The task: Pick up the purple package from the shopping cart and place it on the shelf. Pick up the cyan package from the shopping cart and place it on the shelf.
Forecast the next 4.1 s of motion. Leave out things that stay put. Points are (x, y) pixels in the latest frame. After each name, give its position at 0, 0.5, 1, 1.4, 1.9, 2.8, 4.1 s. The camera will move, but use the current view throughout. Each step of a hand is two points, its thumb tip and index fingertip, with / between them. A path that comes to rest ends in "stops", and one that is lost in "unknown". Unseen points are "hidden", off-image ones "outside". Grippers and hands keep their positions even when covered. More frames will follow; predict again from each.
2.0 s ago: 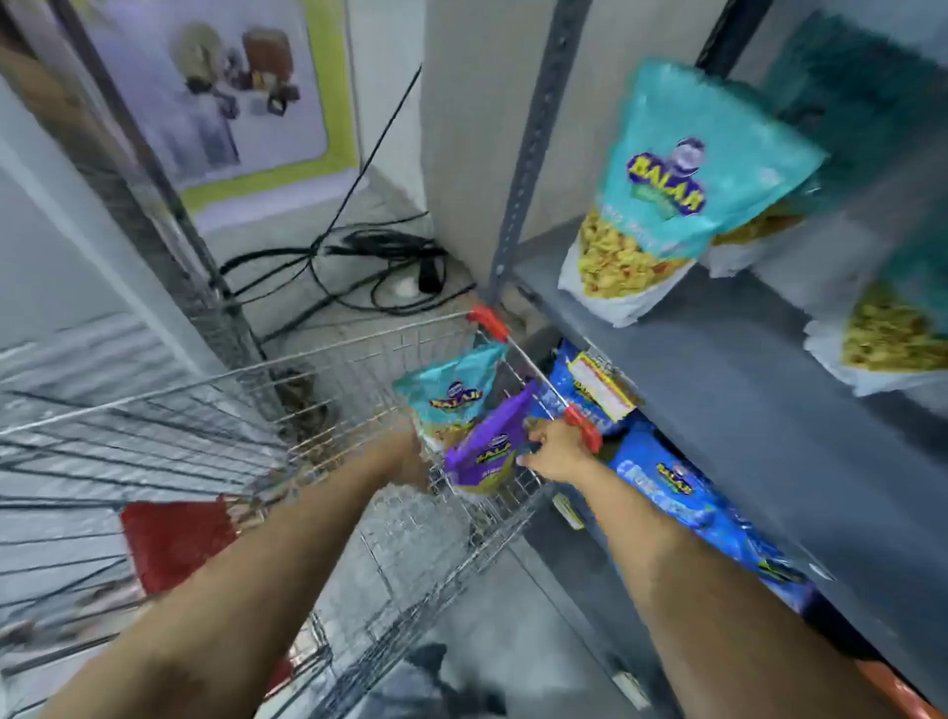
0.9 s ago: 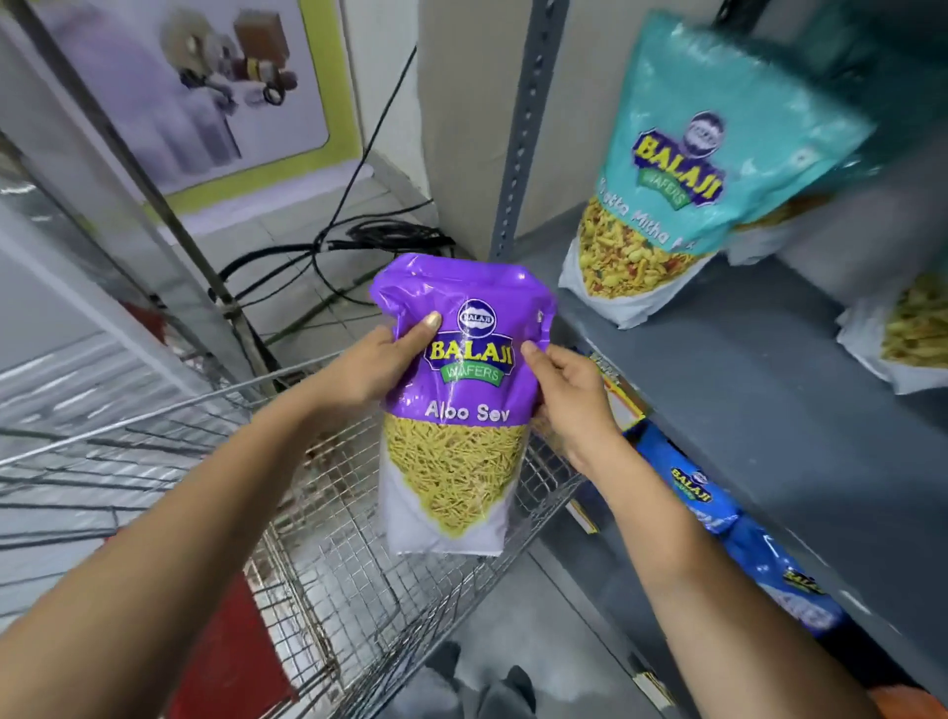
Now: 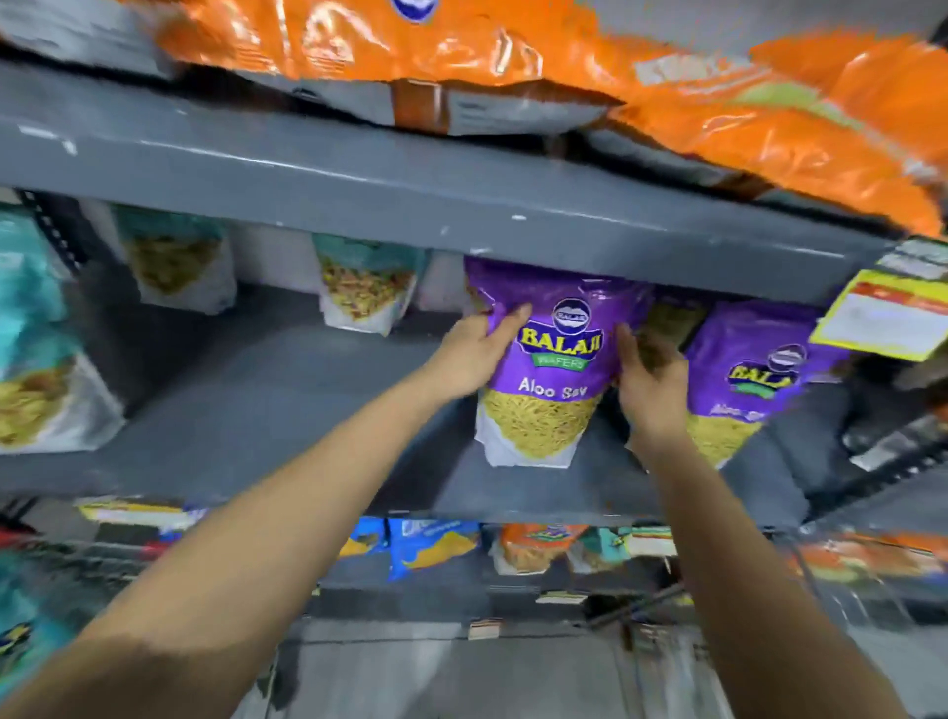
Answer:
purple Balaji Aloo Sev package: (551, 363) (575, 360) hidden hidden hidden (489, 385) (489, 385)
cyan Balaji Khatta Mitha package: (27, 630) (27, 630) (27, 630) outside outside (240, 353) (264, 326)
left hand: (530, 307)/(526, 351) (524, 352)/(512, 340) outside outside outside (147, 285)/(125, 346) (101, 424)/outside
right hand: (623, 322)/(608, 335) (592, 360)/(639, 343) (73, 574)/(82, 544) outside outside (252, 321)/(267, 319) (237, 443)/(284, 366)

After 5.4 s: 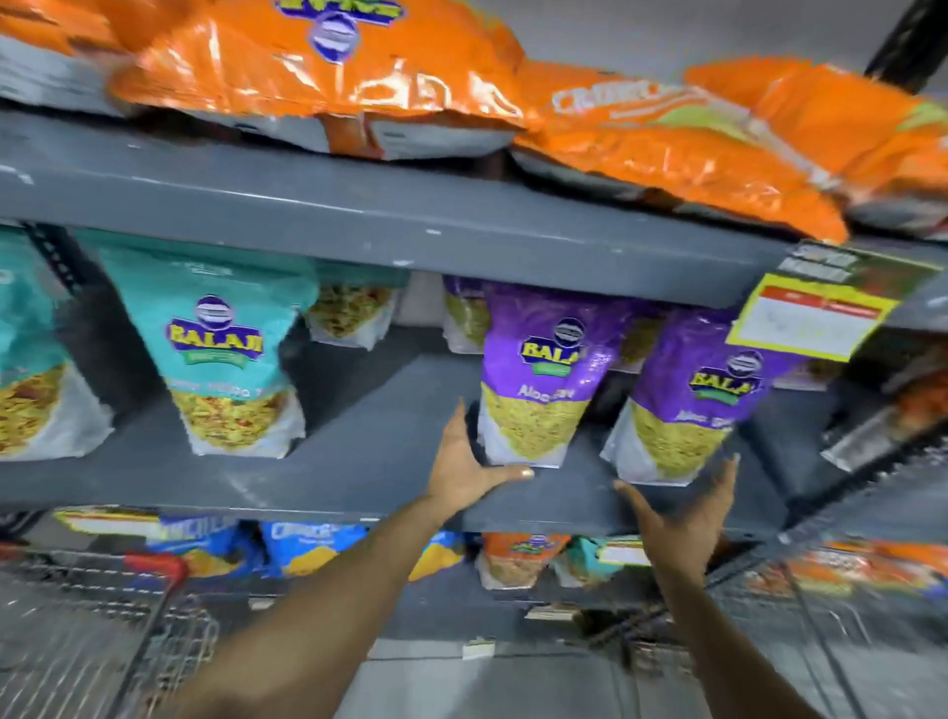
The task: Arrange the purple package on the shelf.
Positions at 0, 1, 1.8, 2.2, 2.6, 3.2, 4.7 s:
purple Balaji Aloo Sev package: (542, 377) (476, 378) (473, 377) (468, 373) (468, 372) (475, 394) (468, 371)
purple Balaji Aloo Sev package: (699, 397) (661, 390) (670, 388) (669, 385) (668, 385) (763, 487) (679, 389)
left hand: (533, 477)/(475, 402) (468, 468)/(429, 421) (470, 464)/(431, 422) (468, 460)/(430, 421) (470, 460)/(425, 416) (369, 519)/(334, 467) (473, 474)/(429, 418)
right hand: (619, 487)/(719, 461) (592, 461)/(694, 424) (602, 457)/(705, 420) (601, 454)/(704, 418) (606, 458)/(711, 422) (903, 642)/outside (589, 448)/(709, 434)

